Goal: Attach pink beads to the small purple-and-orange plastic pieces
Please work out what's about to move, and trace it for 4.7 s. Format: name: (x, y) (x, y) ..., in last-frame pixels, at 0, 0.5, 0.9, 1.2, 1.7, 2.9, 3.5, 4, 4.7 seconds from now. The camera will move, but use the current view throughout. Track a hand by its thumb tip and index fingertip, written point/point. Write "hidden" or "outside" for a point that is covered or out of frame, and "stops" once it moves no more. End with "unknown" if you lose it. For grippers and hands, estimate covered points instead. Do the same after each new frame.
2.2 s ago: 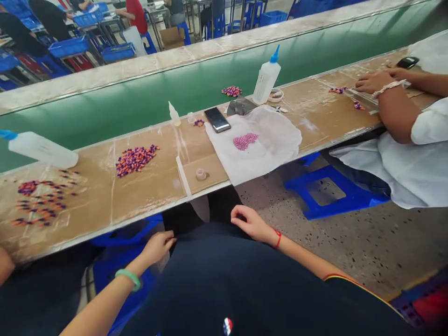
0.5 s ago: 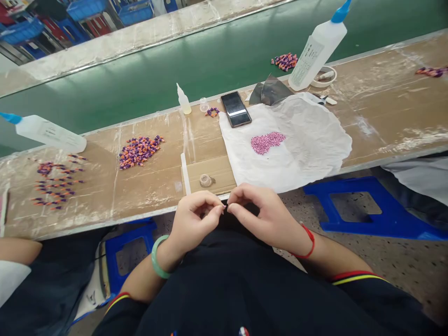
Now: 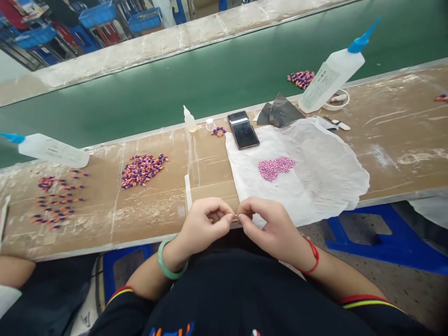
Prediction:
tiny pink bead: (235, 217) (218, 216) hidden hidden hidden hidden hidden (184, 231) (182, 232)
left hand: (230, 217)/(230, 224) (214, 217)/(214, 224) (152, 196)/(157, 198) (134, 187)/(142, 189) (140, 194)/(147, 188) (184, 232)/(182, 232) (179, 228)/(178, 229) (174, 238)/(176, 234) (175, 238)/(179, 234)
right hand: (242, 217)/(243, 226) (224, 216)/(226, 225) (220, 208)/(220, 220) (229, 205)/(229, 214) (231, 203)/(232, 212) (218, 208)/(222, 210) (205, 210)/(211, 215) (186, 230)/(189, 236) (188, 234)/(185, 244)

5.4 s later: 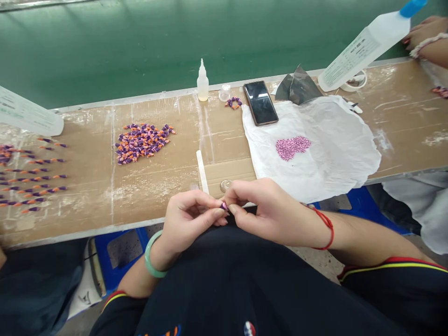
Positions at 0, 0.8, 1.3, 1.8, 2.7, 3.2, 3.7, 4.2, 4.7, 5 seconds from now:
purple-and-orange plastic piece: (223, 205) (207, 191) (176, 188) stops
tiny pink bead: hidden hidden hidden hidden (282, 183) (272, 181) (273, 180) (275, 184) (278, 189) hidden
left hand: (229, 212)/(219, 212) (212, 193)/(204, 194) (176, 183)/(169, 180) (165, 178)/(159, 176) (282, 183)/(274, 195) (269, 183)/(266, 193) (263, 179)/(268, 191) (271, 195)/(259, 203) (272, 189)/(275, 199) (255, 188)/(254, 197)
right hand: (233, 209)/(234, 216) (300, 164)/(292, 165) (297, 164)/(294, 165) (290, 161)/(291, 164) (284, 179)/(289, 189) (279, 179)/(280, 191) (279, 180)/(281, 183) (272, 190)/(275, 195) (277, 191)/(282, 202) (270, 188)/(271, 201)

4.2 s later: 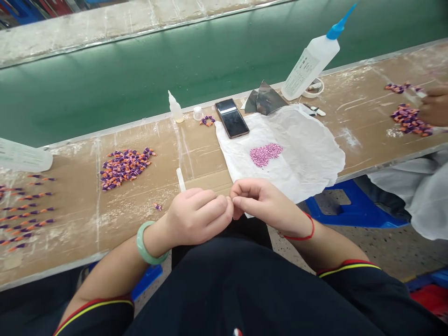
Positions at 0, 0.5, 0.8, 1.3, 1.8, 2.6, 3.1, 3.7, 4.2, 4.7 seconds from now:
purple-and-orange plastic piece: hidden hidden hidden hidden hidden (173, 199) (192, 209) (196, 218) (196, 218) (191, 216)
tiny pink bead: (229, 199) (230, 204) hidden hidden hidden hidden (216, 194) (211, 196) (210, 197) (193, 214)
left hand: (228, 209)/(222, 217) (224, 205)/(226, 215) (213, 205)/(214, 213) (127, 180)/(134, 182) (125, 183)/(133, 179) (175, 201)/(171, 202) (188, 215)/(187, 216) (191, 222)/(192, 224) (191, 221)/(192, 224) (185, 222)/(183, 221)
right hand: (231, 204)/(234, 209) (232, 205)/(236, 215) (230, 202)/(231, 215) (239, 193)/(238, 203) (244, 189)/(243, 198) (235, 193)/(237, 200) (218, 199)/(223, 205) (214, 196)/(219, 202) (213, 197)/(218, 201) (192, 211)/(202, 220)

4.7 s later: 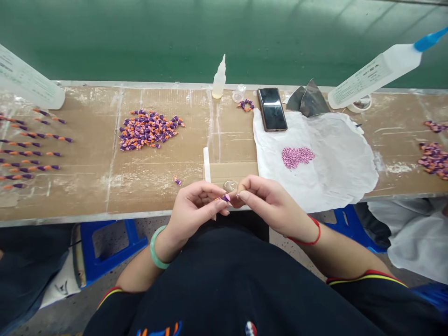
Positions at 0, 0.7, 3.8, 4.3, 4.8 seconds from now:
purple-and-orange plastic piece: (225, 198) (225, 202) (163, 186) stops
left hand: (230, 202)/(224, 200) (233, 210)/(232, 205) (301, 260)/(298, 249) (147, 152)/(150, 152) (152, 144)/(153, 148)
right hand: (238, 192)/(245, 204) (241, 202)/(244, 213) (343, 233)/(326, 240) unknown

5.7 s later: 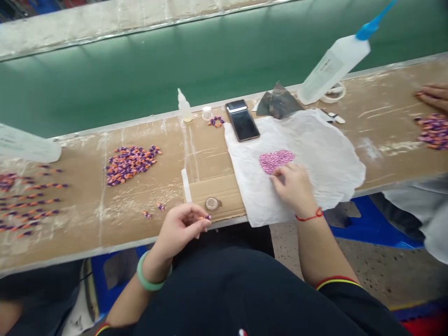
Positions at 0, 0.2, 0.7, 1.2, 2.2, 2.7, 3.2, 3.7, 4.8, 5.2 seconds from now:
purple-and-orange plastic piece: (209, 217) (212, 220) hidden hidden (208, 232) (194, 226) (195, 221) (203, 228) (205, 226) (204, 224)
tiny pink bead: hidden hidden (243, 213) (241, 213) (228, 220) (215, 202) (213, 206) (202, 231) stops
left hand: (211, 221)/(205, 222) (212, 224)/(206, 226) (240, 215)/(239, 219) (237, 216)/(239, 224) (216, 219)/(211, 221) (194, 227)/(188, 231) (193, 227)/(190, 226) (191, 241)/(189, 236) (196, 239)/(192, 236) (199, 236)/(192, 234)
right hand: (272, 176)/(272, 181) (271, 176)/(271, 180) (247, 207)/(249, 217) (248, 212)/(243, 224) (233, 219)/(235, 228) (222, 205)/(223, 208) (216, 208)/(218, 212) (206, 231)/(209, 239) (207, 234)/(206, 243) (208, 231)/(207, 239)

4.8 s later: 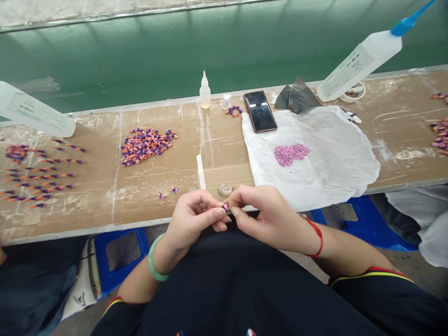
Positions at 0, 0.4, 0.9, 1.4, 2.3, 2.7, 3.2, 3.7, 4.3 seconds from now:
purple-and-orange plastic piece: (225, 206) (225, 205) (191, 199) (166, 195) stops
purple-and-orange plastic piece: hidden hidden hidden hidden (189, 167) (208, 187) (211, 195) (215, 198) (223, 200)
left hand: (228, 211)/(217, 212) (231, 209)/(217, 211) (189, 198)/(185, 201) (145, 154)/(150, 153) (192, 167)/(184, 165) (213, 186)/(201, 187) (215, 197)/(205, 197) (220, 199)/(214, 199) (225, 199)/(222, 201)
right hand: (234, 210)/(234, 218) (233, 208)/(233, 215) (278, 175)/(272, 180) (289, 174)/(283, 176) (314, 169)/(309, 170) (298, 169)/(295, 170) (289, 165)/(289, 168) stops

